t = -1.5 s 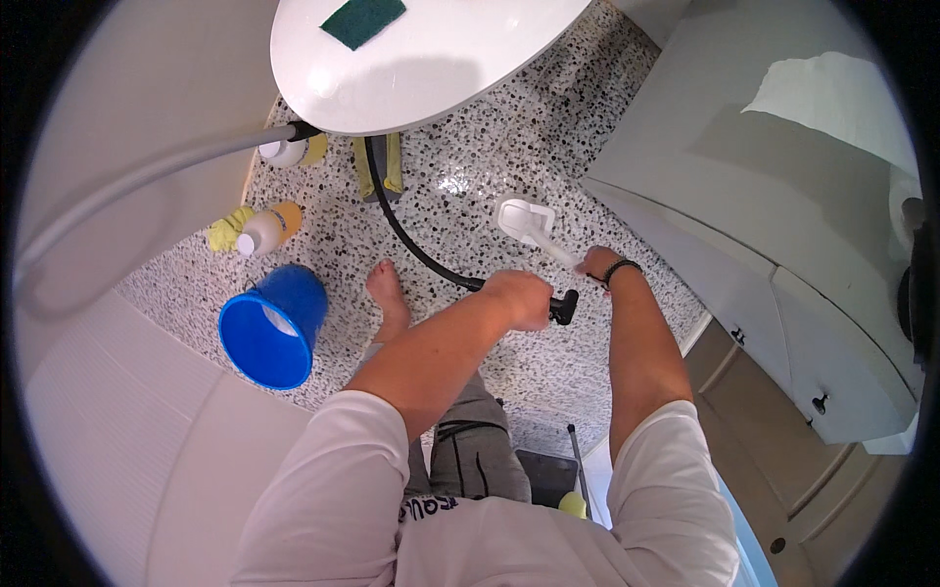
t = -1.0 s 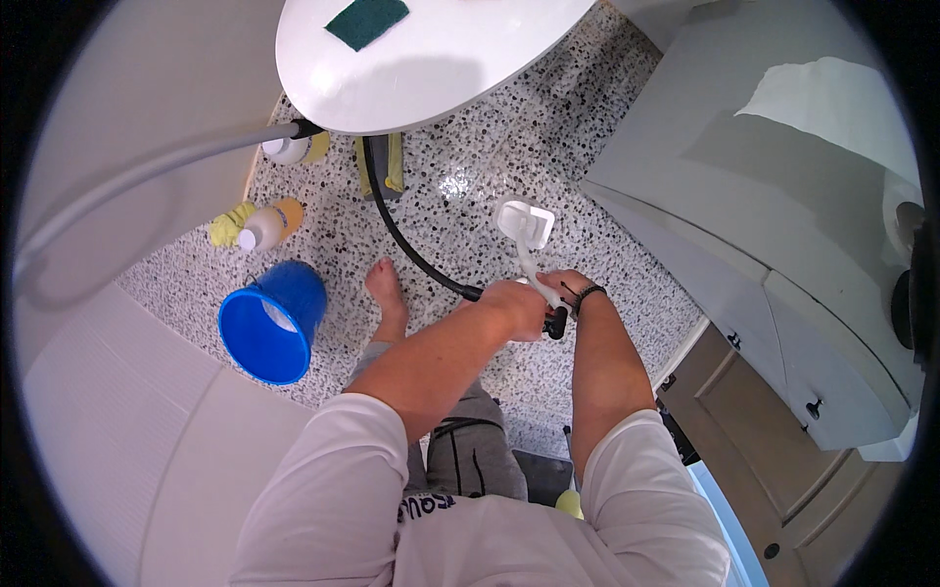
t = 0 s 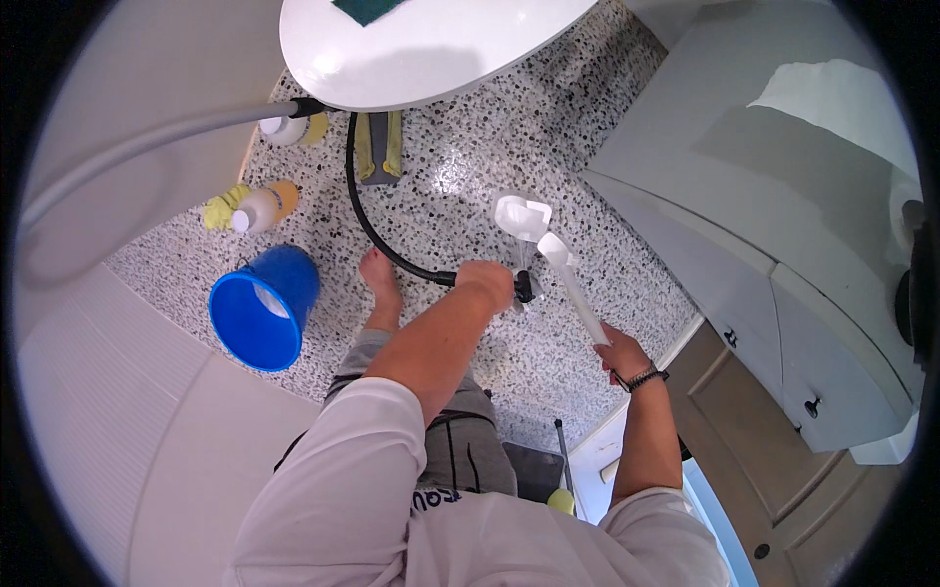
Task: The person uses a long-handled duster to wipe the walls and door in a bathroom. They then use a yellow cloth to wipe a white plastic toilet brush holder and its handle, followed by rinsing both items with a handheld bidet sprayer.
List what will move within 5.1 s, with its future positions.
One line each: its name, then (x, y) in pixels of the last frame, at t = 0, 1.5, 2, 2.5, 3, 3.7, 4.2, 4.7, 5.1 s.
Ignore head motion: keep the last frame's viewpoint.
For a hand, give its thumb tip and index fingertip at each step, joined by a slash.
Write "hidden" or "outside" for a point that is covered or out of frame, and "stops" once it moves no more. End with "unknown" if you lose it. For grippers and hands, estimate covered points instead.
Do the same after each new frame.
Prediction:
black bidet sprayer: (514, 285) (518, 303) (513, 293) (507, 305) (517, 295) (508, 289) (509, 303) (493, 312) (499, 288)
white long-handled toilet brush: (577, 295) (580, 309) (582, 314) (586, 320) (581, 319) (573, 307) (550, 272) (485, 233) (545, 284)
left hand: (501, 293)/(497, 288) (500, 307)/(497, 304) (497, 298)/(495, 294) (489, 307)/(488, 302) (498, 300)/(497, 293) (489, 290)/(488, 289) (487, 308)/(483, 303) (472, 317)/(468, 307) (479, 292)/(478, 289)
right hand: (596, 348)/(596, 325) (591, 362)/(596, 345) (588, 365)/(595, 349) (587, 370)/(594, 357) (584, 370)/(591, 357) (573, 365)/(580, 349) (553, 313)/(552, 312) (497, 267)/(493, 264) (561, 355)/(562, 336)

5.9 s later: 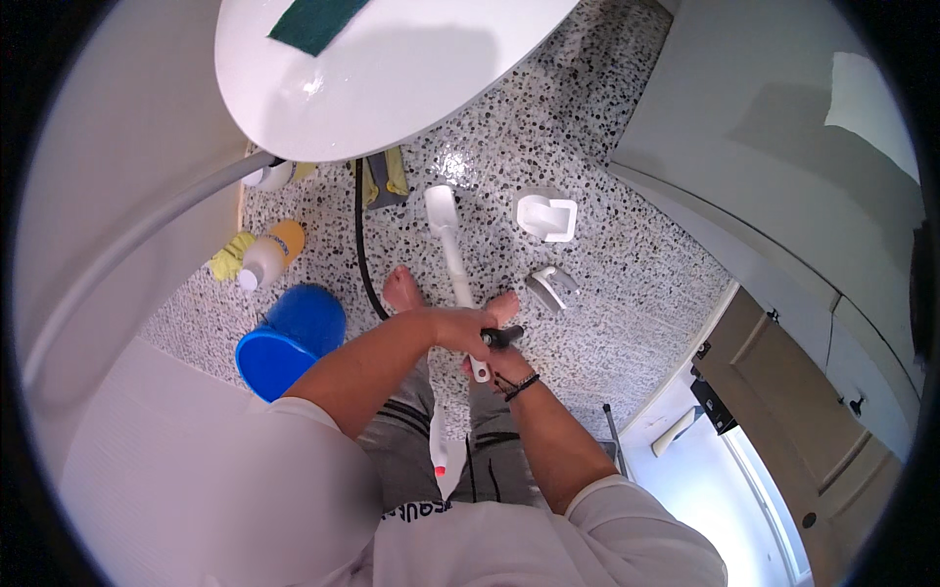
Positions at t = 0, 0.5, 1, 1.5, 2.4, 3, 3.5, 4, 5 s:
black bidet sprayer: (492, 338) (468, 352) (464, 366) (467, 364) (555, 382) (518, 358) (511, 356) (496, 366) (501, 354)
white long-handled toilet brush: (455, 269) (458, 277) (452, 289) (450, 289) (547, 288) (577, 284) (573, 288) (576, 299) (571, 285)
white toilet brush holder: (546, 219) (547, 214) (537, 222) (543, 219) (574, 258) stops
left hand: (483, 358)/(493, 341) (452, 366)/(463, 348) (450, 384)/(459, 365) (454, 380)/(462, 362) (543, 390)/(555, 372) (518, 380)/(516, 347) (516, 384)/(506, 348) (504, 397)/(493, 360) (507, 380)/(496, 348)
right hand: (477, 351)/(474, 340) (560, 253)/(561, 239) (575, 233)/(563, 235) (542, 252)/(554, 246) (558, 326)/(548, 324) (591, 291)/(575, 276) (588, 329)/(592, 298) (596, 339)/(595, 318) (585, 306)/(588, 290)

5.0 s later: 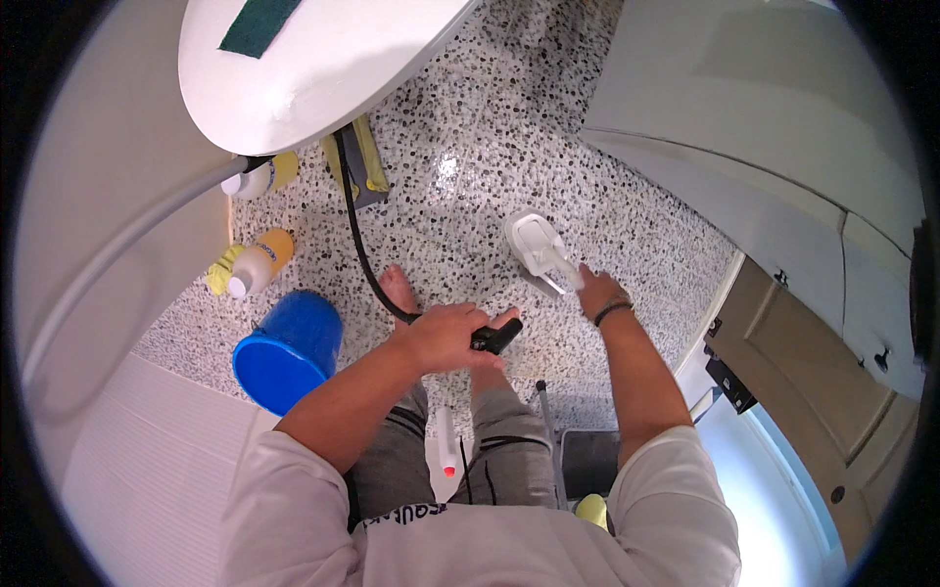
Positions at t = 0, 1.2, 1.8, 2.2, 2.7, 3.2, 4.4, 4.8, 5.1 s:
black bidet sprayer: (486, 339) (483, 346) (472, 327) (480, 337) (475, 337) (470, 343) (466, 352) stops
white long-handled toilet brush: (561, 264) (582, 284) stops
white toilet brush holder: (535, 241) (535, 241) (535, 241) (535, 241) (535, 241) (535, 241) (535, 241) (554, 241) (548, 240)
white and grey scrub brush: (545, 282) (502, 304) (473, 286) (479, 281) (485, 267) (529, 228) (558, 236) stops
left hand: (494, 366)/(482, 334) (487, 365)/(467, 345) (473, 345)/(454, 327) (482, 358)/(462, 335) (480, 357)/(459, 333) (478, 364)/(455, 339) (473, 370)/(450, 346) (465, 371)/(449, 346) (463, 371)/(448, 346)
right hand: (579, 285)/(581, 269) (508, 308)/(515, 298) (480, 279)/(477, 291) (474, 296)/(477, 291) (494, 294)/(500, 270) (531, 259)/(528, 243) (568, 259)/(575, 244) (543, 270)/(548, 266) (547, 269)/(550, 268)

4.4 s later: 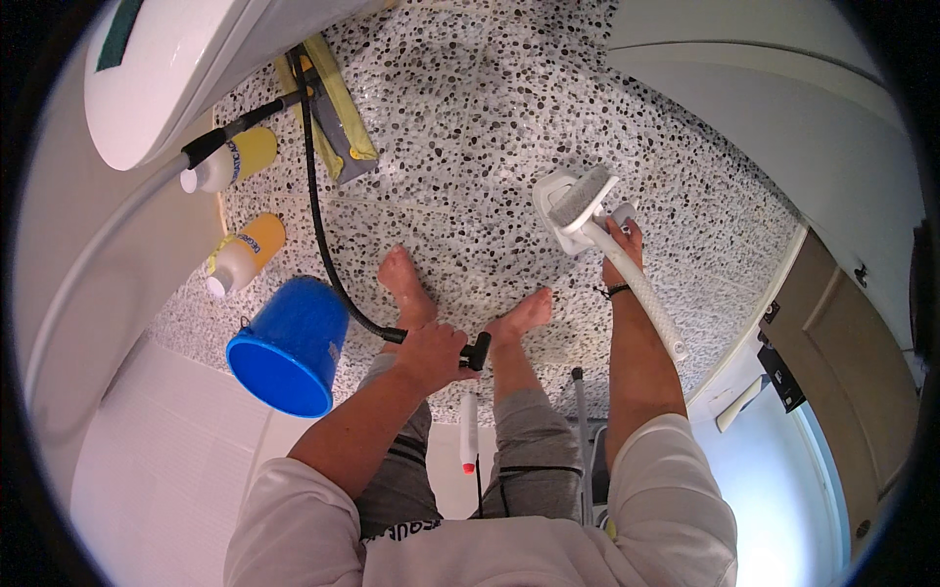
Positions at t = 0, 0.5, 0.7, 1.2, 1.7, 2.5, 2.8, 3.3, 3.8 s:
black bidet sprayer: (470, 354) (468, 354) (467, 354) (468, 354) (459, 358) (152, 476) hidden hidden hidden
white toilet brush holder: (567, 214) (563, 214) (563, 214) (563, 211) (588, 210) (604, 219) stops
left hand: (478, 377)/(452, 346) (469, 377)/(451, 346) (467, 375)/(450, 345) (469, 376)/(450, 345) (458, 381)/(441, 346) (175, 494)/(134, 455) unknown
right hand: (603, 230)/(611, 211) (573, 243)/(580, 238) (578, 242)/(583, 240) (571, 242)/(570, 243) (606, 243)/(595, 246) (685, 468)/(683, 456) (716, 484)/(712, 468) (795, 421)/(785, 409) (813, 449)/(803, 445)

